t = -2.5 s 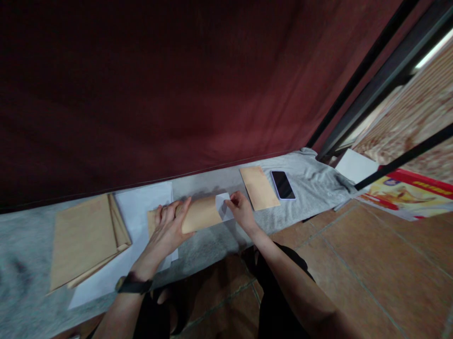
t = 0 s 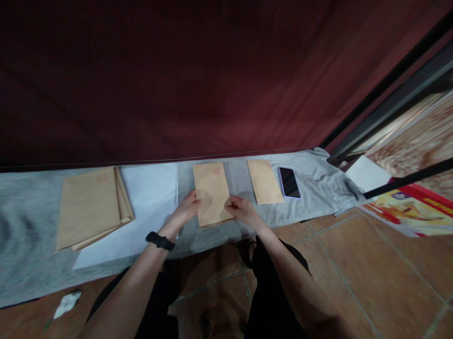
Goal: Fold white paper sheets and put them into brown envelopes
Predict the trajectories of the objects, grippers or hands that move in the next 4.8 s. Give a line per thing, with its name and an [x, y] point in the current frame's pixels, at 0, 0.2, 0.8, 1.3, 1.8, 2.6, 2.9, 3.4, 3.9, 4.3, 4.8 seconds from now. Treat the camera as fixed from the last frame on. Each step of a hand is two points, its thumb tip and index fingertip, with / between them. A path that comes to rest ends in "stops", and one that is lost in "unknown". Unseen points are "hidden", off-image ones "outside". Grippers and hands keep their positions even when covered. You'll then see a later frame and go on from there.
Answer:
right hand: [229, 208]/[227, 208] [227, 204]/[225, 193] [216, 211]/[217, 196] [222, 205]/[217, 197] [233, 198]/[226, 195] [223, 211]/[218, 199] [215, 198]/[211, 185] [201, 203]/[195, 194] [214, 221]/[207, 213] [219, 226]/[212, 221] [221, 220]/[213, 215]

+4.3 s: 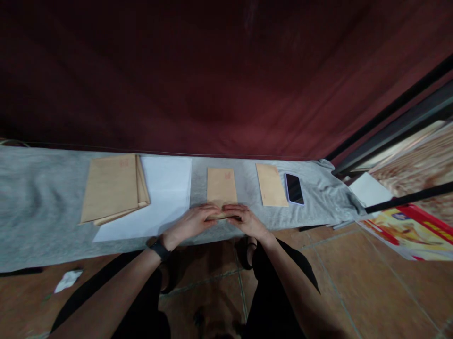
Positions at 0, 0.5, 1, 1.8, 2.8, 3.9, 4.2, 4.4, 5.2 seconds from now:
left hand: [216, 222]/[222, 216] [216, 216]/[217, 218] [214, 215]/[215, 216] [224, 205]/[228, 194] [228, 208]/[234, 199] [230, 222]/[234, 213] [229, 219]/[232, 214] [228, 217]/[232, 215] [218, 214]/[222, 200]
right hand: [227, 220]/[220, 214] [228, 215]/[221, 209] [220, 232]/[215, 219] [233, 227]/[226, 217] [238, 200]/[233, 196] [225, 194]/[224, 183] [226, 202]/[222, 192] [228, 207]/[222, 199] [237, 214]/[234, 197]

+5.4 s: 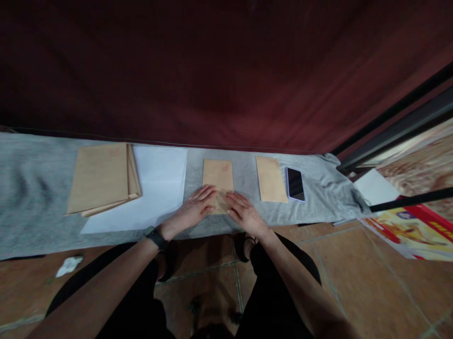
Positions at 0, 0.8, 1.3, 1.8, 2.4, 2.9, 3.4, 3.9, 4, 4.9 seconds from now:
brown envelope: [218, 186] [218, 185] [218, 184] [223, 182] [229, 167] [219, 178] stops
left hand: [213, 208]/[218, 193] [207, 208]/[209, 194] [207, 209]/[203, 187] [214, 207]/[202, 181] [222, 198]/[222, 189] [212, 202]/[209, 190] [208, 203]/[202, 183] [211, 192]/[215, 185] [214, 192]/[218, 180] [226, 186]/[232, 176]
right hand: [227, 214]/[222, 198] [227, 231]/[229, 208] [221, 216]/[219, 201] [216, 215]/[217, 205] [238, 189]/[240, 194] [229, 199]/[224, 204] [223, 212]/[216, 206] [224, 204]/[220, 207] [224, 204]/[220, 208] [224, 205]/[222, 210]

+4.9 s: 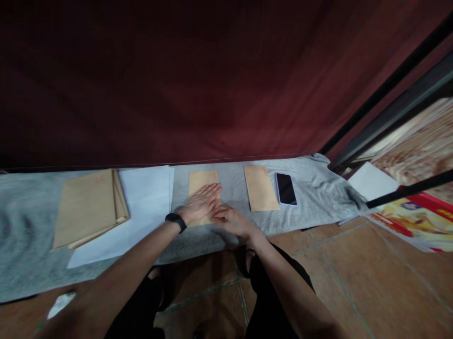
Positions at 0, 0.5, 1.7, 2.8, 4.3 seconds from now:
left hand: [214, 200]/[221, 189] [217, 226]/[222, 210] [203, 239]/[194, 215] [206, 237]/[208, 215] [209, 241]/[209, 218]
right hand: [212, 221]/[211, 227] [219, 209]/[216, 216] [214, 232]/[218, 211] [212, 229]/[215, 210] [209, 239]/[210, 219]

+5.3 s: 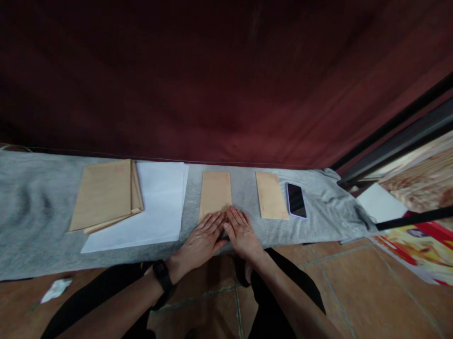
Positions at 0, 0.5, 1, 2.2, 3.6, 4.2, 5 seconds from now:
left hand: [227, 242]/[228, 221] [222, 241]/[228, 222] [223, 243]/[228, 227] [225, 246]/[227, 223] [230, 246]/[233, 222] [230, 245]/[232, 223] [218, 247]/[224, 228]
right hand: [225, 226]/[225, 211] [207, 220]/[212, 205] [205, 214]/[208, 203] [210, 218]/[205, 210] [214, 185]/[214, 174] [205, 199]/[201, 189] [220, 240]/[221, 221]

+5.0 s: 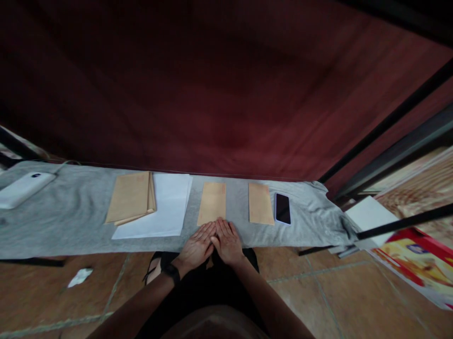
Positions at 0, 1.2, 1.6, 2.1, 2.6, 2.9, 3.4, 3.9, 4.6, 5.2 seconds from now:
brown envelope: [212, 204] [212, 204] [213, 204] [214, 202] [207, 195] [215, 207] stops
left hand: [211, 244]/[217, 228] [212, 242]/[214, 221] [206, 237]/[203, 220] [209, 233]/[205, 220] [208, 212]/[209, 218] [214, 224]/[214, 228] [221, 234]/[223, 224] [217, 246]/[221, 225] [215, 244]/[218, 224] [218, 244]/[214, 224]
right hand: [213, 238]/[215, 222] [213, 237]/[213, 224] [223, 234]/[224, 222] [224, 223]/[222, 219] [221, 220]/[220, 218] [221, 225]/[220, 226] [225, 227]/[223, 230] [218, 238]/[216, 226] [219, 244]/[219, 229] [226, 242]/[227, 229]

